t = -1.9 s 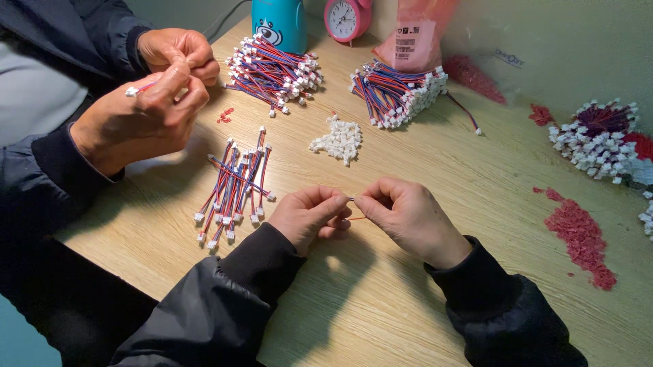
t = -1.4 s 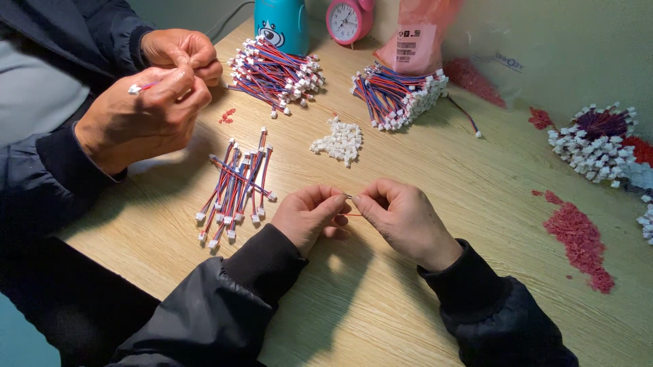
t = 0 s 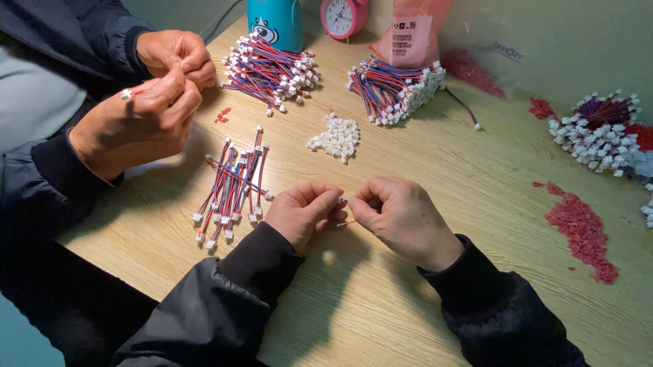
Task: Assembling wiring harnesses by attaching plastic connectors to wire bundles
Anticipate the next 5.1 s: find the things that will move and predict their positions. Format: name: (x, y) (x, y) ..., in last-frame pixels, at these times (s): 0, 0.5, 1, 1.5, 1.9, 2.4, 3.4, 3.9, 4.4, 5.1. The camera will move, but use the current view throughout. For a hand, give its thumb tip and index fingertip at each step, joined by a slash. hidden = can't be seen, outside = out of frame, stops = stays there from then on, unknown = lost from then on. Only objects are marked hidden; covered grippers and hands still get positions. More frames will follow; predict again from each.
red and blue wire harness: (346, 206) (346, 204) (344, 196) (345, 195) (345, 194) (344, 194) (343, 195) (268, 193) hidden hidden
loose pile of finished wire harnesses: (232, 190) (232, 190) (232, 190) (232, 190) (232, 190) (232, 190) (232, 190) (232, 190) (236, 174) (224, 191)
left hand: (339, 193)/(340, 193) (338, 193)/(340, 191) (336, 188)/(339, 189) (334, 188)/(338, 190) (335, 188)/(338, 190) (335, 187)/(337, 189) (338, 188)/(339, 187) (267, 146)/(264, 161) (274, 206)/(277, 201) (388, 221)/(387, 212)
right hand: (353, 201)/(356, 205) (349, 199)/(349, 203) (349, 205)/(354, 205) (352, 199)/(358, 201) (354, 196)/(359, 200) (352, 198)/(355, 201) (344, 199)/(348, 202) (358, 254)/(355, 238) (458, 310)/(455, 306) (413, 184)/(408, 175)

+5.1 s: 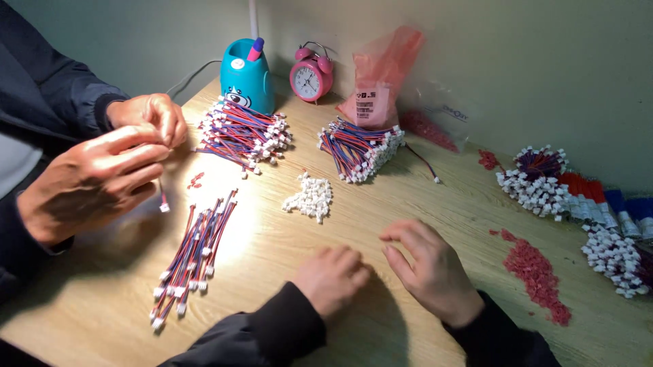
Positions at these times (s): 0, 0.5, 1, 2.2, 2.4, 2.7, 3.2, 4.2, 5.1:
large bundle of red and blue wires: (360, 149) (360, 149) (360, 149) (360, 149) (360, 149) (360, 149) (360, 149) (359, 140) (377, 196)
small bunch of finished wire harnesses: hidden hidden hidden (360, 200) (364, 205) (375, 212) (384, 220) (374, 322) (374, 322)
left hand: (364, 279)/(363, 269) (377, 274)/(370, 257) (373, 269)/(370, 260) (373, 274)/(368, 263) (375, 281)/(370, 263) (374, 279)/(369, 267) (373, 282)/(370, 268) (367, 256)/(359, 248) (368, 273)/(363, 277)
right hand: (387, 248)/(382, 239) (332, 165)/(336, 152) (345, 161)/(344, 159) (374, 193)/(367, 192) (378, 204)/(372, 196) (390, 212)/(384, 205) (391, 215)/(380, 211) (351, 176)/(361, 130) (373, 221)/(384, 191)

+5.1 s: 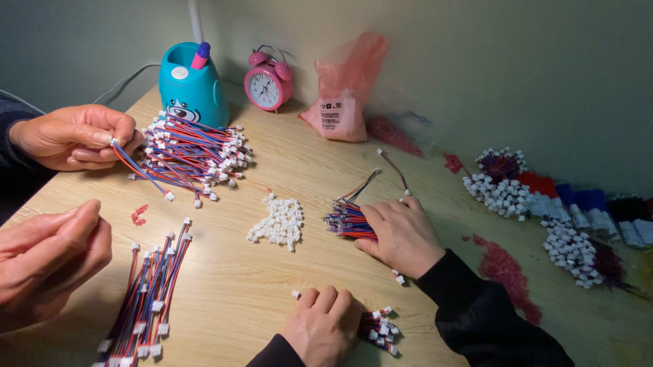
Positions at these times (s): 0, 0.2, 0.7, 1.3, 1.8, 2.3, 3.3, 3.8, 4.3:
large bundle of red and blue wires: (357, 220) (361, 247) (392, 276) (404, 272) (391, 271) stops
red and blue wire harness: hidden hidden hidden hidden hidden (378, 292) (333, 272) (347, 276) (327, 286)
left hand: (356, 306)/(351, 311) (362, 342)/(356, 339) outside outside/(351, 346) (340, 284)/(343, 274) (338, 279)/(341, 258) (335, 289)/(334, 281) (324, 288)/(326, 284) (319, 287)/(318, 284)
right hand: (355, 244)/(363, 210) (358, 265)/(365, 234) (385, 263)/(388, 239) (402, 276)/(412, 262) (394, 278)/(399, 258) (423, 272)/(428, 267) (381, 258)/(380, 254) (371, 276)/(370, 267) (337, 302)/(333, 292)

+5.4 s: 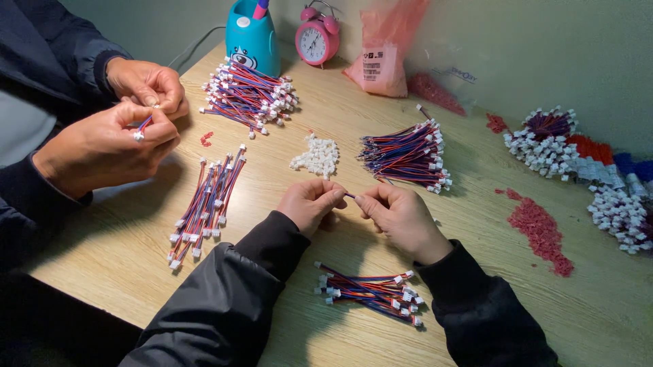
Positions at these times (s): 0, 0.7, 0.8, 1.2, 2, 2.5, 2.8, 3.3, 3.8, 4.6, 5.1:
red and blue wire harness: (351, 196) (353, 194) (352, 194) (352, 195) (352, 193) (352, 193) (352, 193) (351, 194) (341, 206) (349, 209) (347, 211)
left hand: (345, 193)/(344, 192) (345, 191)/(345, 192) (345, 191)/(345, 192) (348, 189)/(346, 191) (347, 189)/(348, 192) (349, 189)/(345, 192) (350, 190)/(347, 193) (346, 192)/(347, 196) (334, 205)/(333, 202) (300, 171)/(298, 173) (334, 202)/(332, 193)
right hand: (360, 199)/(360, 206) (362, 195)/(361, 205) (360, 195)/(360, 205) (358, 198)/(358, 200) (362, 194)/(363, 201) (359, 196)/(362, 201) (359, 197)/(362, 202) (358, 194)/(360, 189) (350, 211)/(348, 211) (354, 212)/(352, 210) (355, 216)/(354, 214)

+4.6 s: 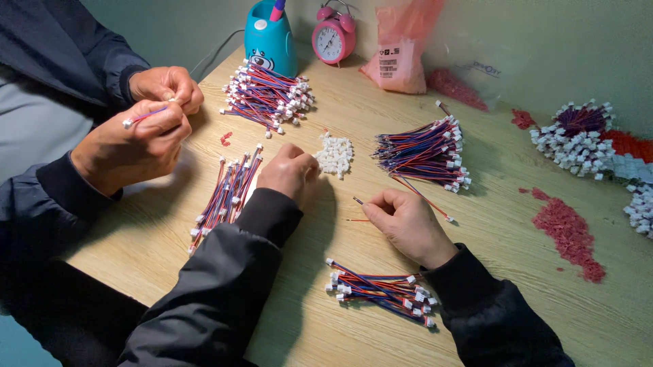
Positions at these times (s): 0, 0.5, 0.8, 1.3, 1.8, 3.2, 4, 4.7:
left hand: (314, 169)/(312, 171) (347, 199)/(346, 190) (350, 202)/(351, 195) (350, 202)/(352, 196) (349, 204)/(353, 197) (352, 210)/(355, 202) (356, 208)/(358, 201) (354, 204)/(356, 197)

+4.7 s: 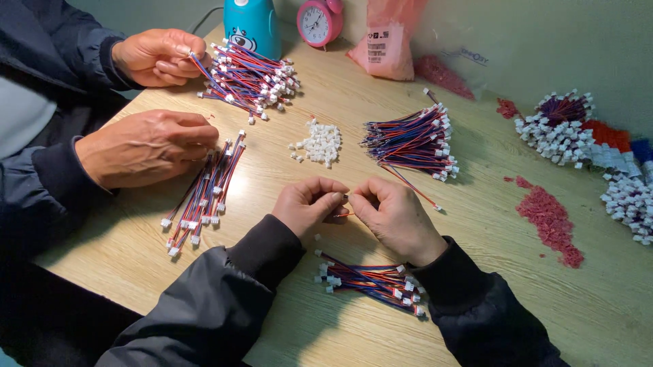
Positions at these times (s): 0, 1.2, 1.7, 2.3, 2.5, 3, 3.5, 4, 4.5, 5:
red and blue wire harness: (348, 202) (347, 195) (346, 196) (358, 258) (363, 259) hidden hidden hidden hidden hidden
small white plastic connector: hidden (339, 194) (342, 195) (324, 255) (321, 255) hidden hidden hidden hidden hidden
red and blue wire harness: (411, 188) (411, 188) (411, 188) (411, 188) (411, 188) (406, 189) (380, 192) (373, 193) (355, 194) (352, 191)
left hand: (342, 196)/(344, 188) (338, 192)/(342, 187) (341, 194)/(344, 189) (321, 257)/(326, 250) (319, 243)/(320, 223) (315, 199)/(311, 194) (376, 196)/(377, 165) (357, 196)/(358, 196) (345, 195)/(343, 197) (346, 191)/(347, 188)
right hand: (351, 198)/(351, 200) (354, 197)/(357, 202) (350, 197)/(352, 202) (376, 240)/(370, 241) (398, 215)/(390, 210) (425, 203)/(433, 201) (398, 199)/(397, 195) (386, 190)/(384, 182) (366, 190)/(362, 188) (360, 194)/(355, 194)

